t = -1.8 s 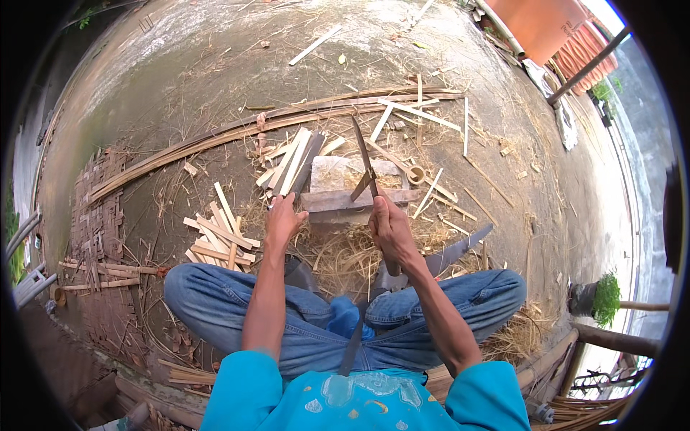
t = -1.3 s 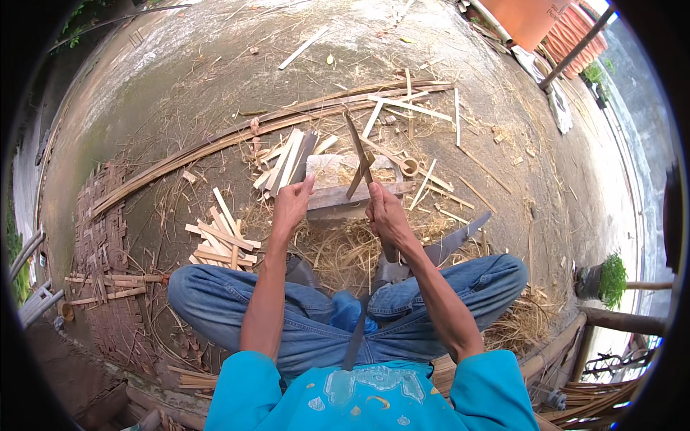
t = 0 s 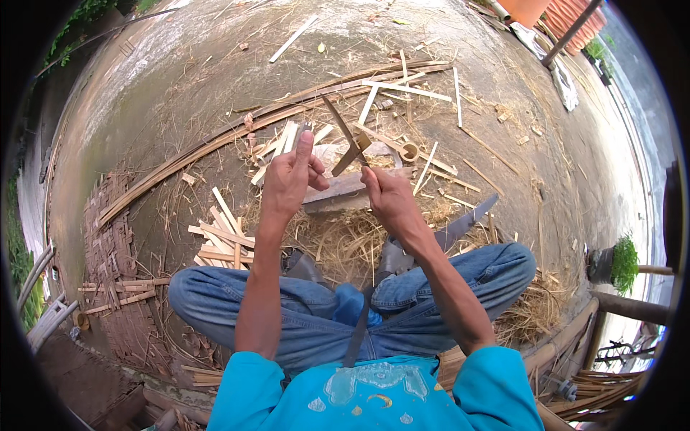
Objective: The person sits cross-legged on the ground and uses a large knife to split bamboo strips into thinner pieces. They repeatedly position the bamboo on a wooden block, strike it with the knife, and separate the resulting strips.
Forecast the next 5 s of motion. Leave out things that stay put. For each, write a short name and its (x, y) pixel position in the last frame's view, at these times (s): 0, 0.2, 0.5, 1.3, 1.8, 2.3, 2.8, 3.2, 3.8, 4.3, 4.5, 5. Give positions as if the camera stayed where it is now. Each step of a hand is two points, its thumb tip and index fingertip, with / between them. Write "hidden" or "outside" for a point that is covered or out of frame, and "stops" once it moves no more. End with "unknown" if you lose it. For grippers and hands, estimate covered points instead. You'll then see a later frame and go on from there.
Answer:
large knife: (357, 153) (373, 158) (353, 165) (362, 154) (357, 173) (348, 192) (358, 195) (361, 185) (466, 209) (384, 126) (366, 117) (361, 117)
flat pale bamboo strip: (350, 155) (364, 164) (354, 167) (369, 149) (367, 175) (327, 177) (336, 146) (343, 125) (343, 125) (343, 125) (343, 125) (350, 132)
thin bamboo offcut strip: hidden hidden hidden (392, 141) (392, 172) (360, 165) (338, 174) (341, 170) (512, 158) (530, 166) stops
left hand: (310, 138)/(318, 171) (282, 174)/(288, 193) (283, 182)/(289, 194) (280, 185)/(288, 196) (283, 185)/(290, 196) (310, 189)/(299, 177) (309, 181)/(312, 181) (316, 194)/(317, 193) (324, 200)/(320, 192) (331, 218)/(323, 192) (334, 221)/(327, 193) (334, 223)/(328, 195)
right hand: (364, 172)/(365, 183) (378, 172)/(377, 184) (361, 179)/(364, 189) (362, 178)/(360, 184) (360, 188)/(360, 195) (355, 199)/(360, 209) (354, 205)/(357, 218) (344, 196)/(358, 198) (467, 188)/(465, 195) (382, 137)/(386, 138) (370, 128)/(372, 127) (370, 118)/(371, 115)

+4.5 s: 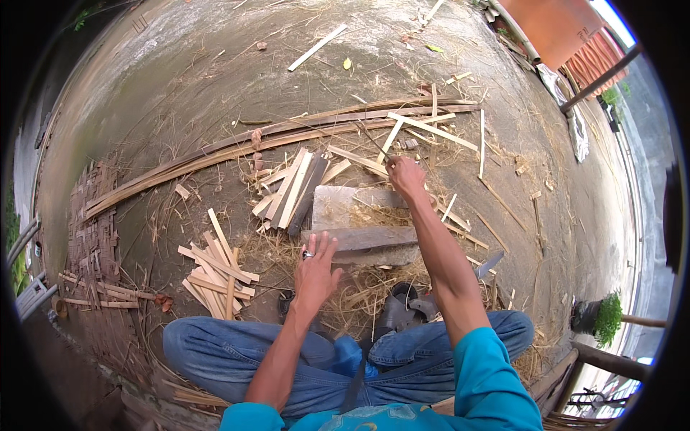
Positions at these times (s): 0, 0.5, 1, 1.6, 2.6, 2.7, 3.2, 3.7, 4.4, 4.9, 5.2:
large knife: (385, 154) (379, 154) (371, 245) (360, 273) (336, 274) (336, 273) (360, 271) (337, 269) (336, 270) (336, 270) (319, 271)
flat pale bamboo strip: (358, 161) (366, 170) (328, 237) (301, 241) (299, 248) (299, 248) (294, 242) (302, 242) (299, 240) (293, 237) (300, 238)
left hand: (339, 270)/(335, 240) (338, 272)/(335, 242) (301, 226)/(305, 217) (277, 233)/(277, 218) (273, 245)/(282, 237) (272, 245)/(282, 237) (264, 234)/(277, 229) (274, 243)/(271, 219) (271, 241)/(262, 216) (273, 236)/(276, 232) (277, 238)/(280, 234)
right hand: (388, 168)/(389, 167) (389, 158)/(391, 154) (361, 265)/(358, 262) (349, 292)/(361, 267) (329, 298)/(335, 273) (331, 298)/(336, 273) (360, 282)/(350, 286) (339, 289)/(339, 301) (337, 288)/(339, 301) (339, 289)/(340, 303) (327, 289)/(331, 301)

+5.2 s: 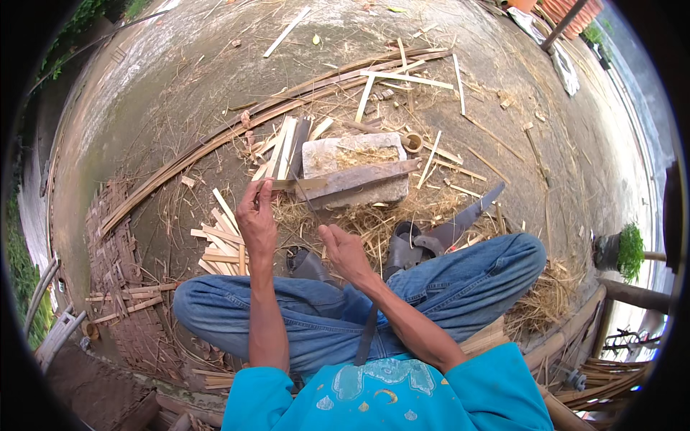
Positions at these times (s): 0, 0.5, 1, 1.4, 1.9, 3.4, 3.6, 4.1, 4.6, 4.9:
large knife: (314, 213) (338, 211) (339, 209) (308, 209) (310, 217) (346, 217) (311, 217) (321, 214) (322, 218) (337, 216)
left hand: (267, 182)/(271, 181) (273, 178)/(275, 168) (268, 179)/(268, 176) (268, 179)/(268, 175) (266, 178)/(271, 186) (265, 177)/(271, 180) (271, 177)/(276, 184) (268, 179)/(275, 183) (262, 185)/(267, 168) (263, 183)/(269, 166)
right hand: (323, 228)/(332, 244) (343, 225)/(349, 244) (341, 223)/(345, 240) (321, 228)/(331, 242) (321, 235)/(329, 248) (348, 225)/(344, 247) (326, 231)/(334, 248) (336, 228)/(344, 246) (331, 231)/(337, 248) (340, 231)/(346, 248)

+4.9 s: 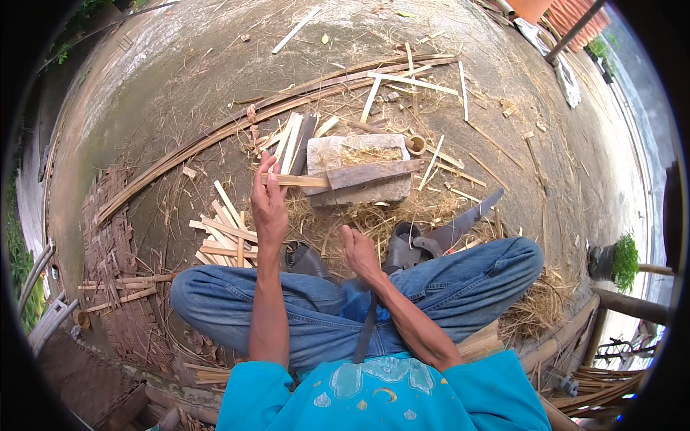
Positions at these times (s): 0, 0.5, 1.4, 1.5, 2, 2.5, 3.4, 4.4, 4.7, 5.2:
large knife: (340, 212) (354, 202) (348, 172) (355, 189) (309, 210) (315, 216) (326, 205) (327, 209) (351, 209) (316, 214)
flat pale bamboo strip: (296, 181) (307, 157) (297, 173) (296, 176) (304, 180) (300, 182) (304, 176) (305, 176) (302, 176) (299, 181)
left hand: (270, 174)/(276, 158) (256, 173)/(260, 158) (286, 174)/(283, 177) (282, 174)/(281, 180) (283, 180)/(283, 189) (275, 179)/(277, 187) (281, 176)/(281, 170) (285, 175)/(287, 169) (281, 172)/(284, 168) (277, 180)/(269, 161)
right hand: (342, 227)/(346, 245) (345, 203)/(341, 216) (333, 190)/(349, 186) (340, 206)/(354, 212) (324, 228)/(329, 246) (328, 232)/(334, 247) (336, 221)/(344, 240) (337, 224)/(347, 242) (356, 217)/(358, 239) (324, 231)/(330, 249)

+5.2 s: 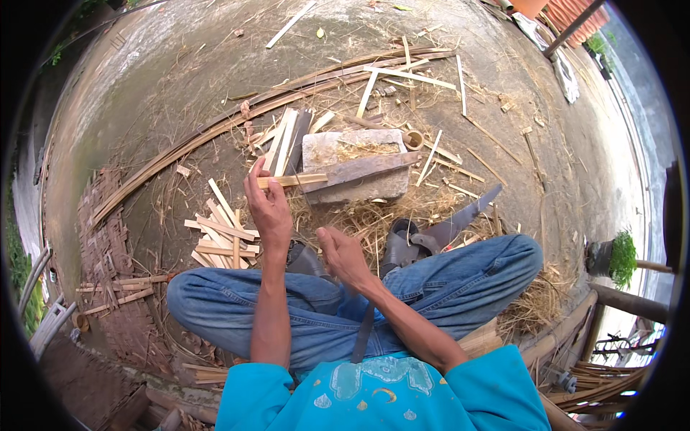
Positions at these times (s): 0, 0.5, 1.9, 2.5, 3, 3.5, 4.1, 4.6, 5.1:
large knife: (312, 213) (325, 210) (340, 208) (354, 207) (374, 181) (417, 168) (360, 190) (345, 205) (316, 206)
flat pale bamboo strip: (293, 180) (292, 181) (292, 177) (300, 167) (342, 165) (348, 157) (307, 182) (291, 170) (292, 175)
left hand: (271, 179)/(263, 160) (270, 180)/(259, 159) (272, 175)/(275, 170) (306, 166)/(318, 167) (344, 191)/(350, 196) (334, 179)/(349, 190) (271, 160)/(276, 153) (270, 165)/(273, 166) (269, 172)/(273, 173)
right hand: (320, 231)/(326, 249) (329, 224)/(334, 243) (342, 220)/(346, 236) (357, 214)/(353, 237) (388, 192)/(404, 195) (394, 177)/(399, 195) (346, 215)/(352, 217) (346, 214)/(341, 234) (323, 223)/(328, 235)

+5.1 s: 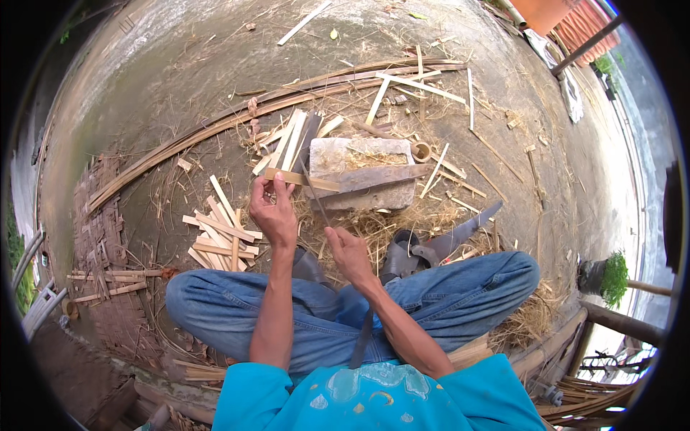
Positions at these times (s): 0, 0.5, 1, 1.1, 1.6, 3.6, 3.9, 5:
large knife: (322, 212) (348, 215) (334, 212) (329, 216) (344, 217) (416, 160) (444, 139) (384, 213)
flat pale bamboo strip: (302, 180) (305, 178) (305, 183) (302, 182) (304, 180) (229, 226) stops
flat tan bamboo strip: (379, 133) (379, 133) (379, 133) (379, 133) (379, 133) (379, 133) (404, 129) (307, 172)
left hand: (279, 175)/(282, 176) (285, 178)/(285, 178) (287, 181)/(284, 183) (287, 180)/(284, 183) (290, 179)/(288, 183) (341, 226)/(336, 192) (345, 220)/(340, 187) (291, 163)/(291, 161)
right hand: (328, 230)/(331, 242) (351, 229)/(348, 249) (335, 231)/(332, 252) (336, 235)/(336, 253) (347, 236)/(348, 250) (410, 155)/(420, 161) (432, 146)/(433, 148) (374, 224)/(369, 226)

